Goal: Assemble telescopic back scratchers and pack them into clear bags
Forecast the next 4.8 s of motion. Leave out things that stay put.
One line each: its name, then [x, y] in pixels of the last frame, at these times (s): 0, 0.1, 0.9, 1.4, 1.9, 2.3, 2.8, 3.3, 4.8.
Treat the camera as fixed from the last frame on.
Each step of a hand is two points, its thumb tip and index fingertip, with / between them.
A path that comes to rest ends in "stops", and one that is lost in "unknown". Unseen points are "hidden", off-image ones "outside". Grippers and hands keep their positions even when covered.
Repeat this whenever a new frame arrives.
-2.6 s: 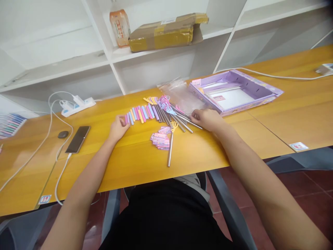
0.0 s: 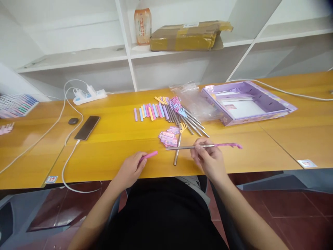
pink handle sleeve: [149, 156] [151, 156] [151, 158] [152, 159] [151, 159] [152, 162] [154, 163] [154, 161] [151, 161]
telescopic rod with pink claw: [203, 147] [201, 150] [193, 151] [192, 152] [191, 154] [187, 158] [181, 159] [180, 156] [174, 155]
left hand: [146, 159]/[148, 158] [148, 160]/[150, 158] [148, 159]/[150, 159] [148, 160]/[151, 160] [146, 161]/[150, 160] [148, 163]/[151, 163] [151, 164]/[155, 165] [150, 162]/[153, 165] [150, 163]/[156, 161]
right hand: [198, 139]/[198, 141] [195, 146]/[192, 150] [196, 149]/[187, 151] [193, 149]/[185, 153] [193, 151]/[182, 156] [183, 158]/[172, 161] [174, 160]/[164, 161] [189, 153]/[178, 148] [177, 152]/[174, 157]

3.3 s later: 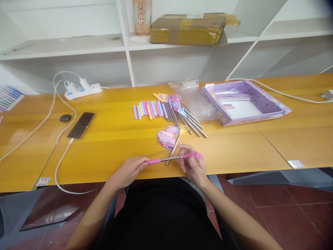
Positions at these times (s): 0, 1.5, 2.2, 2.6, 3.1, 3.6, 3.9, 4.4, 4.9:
pink handle sleeve: [152, 162] [148, 162] [141, 156] [99, 150] [109, 152] [144, 156] [152, 158] stops
telescopic rod with pink claw: [179, 158] [172, 156] [169, 153] [182, 144] [180, 148] [180, 153] [172, 157] stops
left hand: [148, 162]/[151, 165] [148, 163]/[153, 161] [135, 155]/[136, 153] [94, 149]/[96, 149] [105, 154]/[109, 150] [140, 158]/[144, 155] [147, 158]/[152, 156] [150, 160]/[152, 157] [151, 159]/[151, 156]
right hand: [189, 155]/[178, 148] [176, 153]/[173, 157] [188, 150]/[182, 151] [250, 136]/[247, 138] [238, 144]/[241, 145] [197, 152]/[192, 152] [181, 157]/[176, 157] [178, 154]/[178, 157] [178, 153]/[179, 157]

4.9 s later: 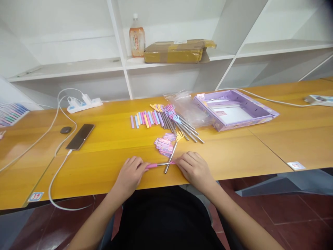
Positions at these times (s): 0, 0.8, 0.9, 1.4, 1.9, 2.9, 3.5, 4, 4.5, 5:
pink handle sleeve: [149, 167] [107, 165] [107, 165] [127, 160] [148, 165] [108, 162] [110, 163] [142, 164] [148, 155] [139, 152]
telescopic rod with pink claw: [169, 163] [178, 156] [178, 156] [175, 155] [168, 161] [179, 154] [180, 156] [185, 154] [167, 144] [148, 134]
left hand: [149, 167]/[150, 165] [105, 167]/[107, 165] [106, 166]/[107, 165] [128, 162]/[129, 161] [149, 166]/[150, 164] [104, 163]/[101, 166] [105, 165]/[109, 162] [137, 167]/[142, 164] [147, 157]/[149, 154] [138, 156]/[143, 147]
right hand: [176, 160]/[177, 165] [235, 149]/[235, 150] [235, 149]/[236, 150] [206, 154]/[205, 155] [175, 158]/[177, 164] [239, 148]/[242, 151] [239, 151]/[241, 153] [212, 150]/[211, 152] [186, 111]/[187, 111] [186, 107]/[185, 104]

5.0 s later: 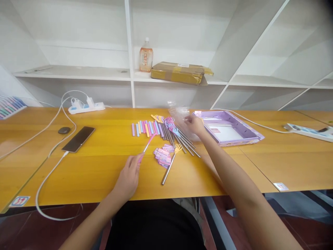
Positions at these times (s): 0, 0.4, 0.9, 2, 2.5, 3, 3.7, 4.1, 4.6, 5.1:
pink handle sleeve: [140, 160] [137, 159] [136, 167] [172, 178] [165, 180] [153, 176] [140, 167] [142, 166] [145, 168] [145, 170]
telescopic rod with pink claw: [150, 142] [147, 143] [152, 144] [151, 166] [143, 166] [128, 159] [129, 141] [133, 140] [136, 141] [137, 141]
clear plastic bag: [181, 118] [179, 112] [145, 152] [106, 142] [121, 144] [109, 146] [132, 151] [134, 148] [136, 145] [137, 147]
left hand: [139, 163]/[144, 155] [140, 164]/[145, 162] [143, 167]/[144, 169] [123, 152]/[122, 157] [137, 160]/[135, 157] [122, 152]/[122, 151] [146, 172]/[143, 175] [146, 173]/[146, 169] [147, 179]/[148, 165] [147, 180]/[147, 171]
right hand: [186, 121]/[186, 119] [187, 125]/[186, 122] [156, 166]/[157, 166] [165, 173]/[166, 184] [157, 178]/[149, 175] [164, 186]/[152, 185] [152, 179]/[152, 172] [148, 183]/[146, 180] [150, 178]/[152, 178] [150, 182]/[149, 169]

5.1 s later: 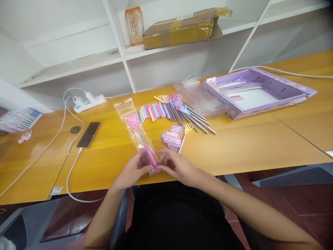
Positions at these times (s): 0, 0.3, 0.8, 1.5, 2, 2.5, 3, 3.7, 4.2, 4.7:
pink handle sleeve: [151, 157] [158, 190] [158, 205] [155, 207] [155, 207] [157, 206] [158, 205] [158, 205] [156, 200] [156, 201]
telescopic rod with pink claw: [137, 129] [143, 157] [148, 170] [146, 175] [147, 174] [150, 172] [151, 172] [151, 171] stops
clear plastic bag: [138, 135] [147, 170] [156, 188] [154, 191] [154, 191] [156, 189] [157, 188] [156, 186] [154, 179] [154, 180]
small pink label card: hidden hidden [167, 138] [149, 166] [142, 146] [141, 141] [143, 144] [145, 148] [144, 145] [144, 148]
left hand: [154, 167]/[154, 157] [140, 150]/[141, 145] [142, 149]/[147, 155] [138, 148]/[146, 158] [134, 152]/[144, 146] [144, 152]/[149, 150] [140, 150]/[149, 147] [145, 151]/[149, 148] [147, 155]/[139, 141] [148, 155]/[134, 138]
right hand: [157, 168]/[155, 156] [164, 203]/[168, 204] [168, 148]/[168, 147] [153, 167]/[157, 171] [141, 144]/[146, 146] [141, 141]/[141, 137] [140, 148]/[149, 141] [143, 148]/[146, 146] [140, 135]/[144, 139] [139, 132]/[142, 139]

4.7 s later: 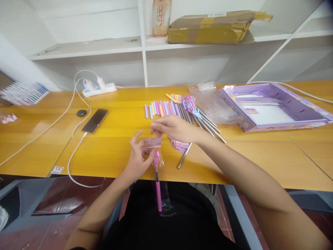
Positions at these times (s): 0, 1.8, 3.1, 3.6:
left hand: [155, 150]/[144, 131] [149, 146]/[152, 139] [147, 112]/[144, 108] [144, 112]/[142, 106]
right hand: [152, 126]/[153, 134] [242, 106]/[237, 107] [200, 115]/[202, 118] [193, 117]/[194, 118]

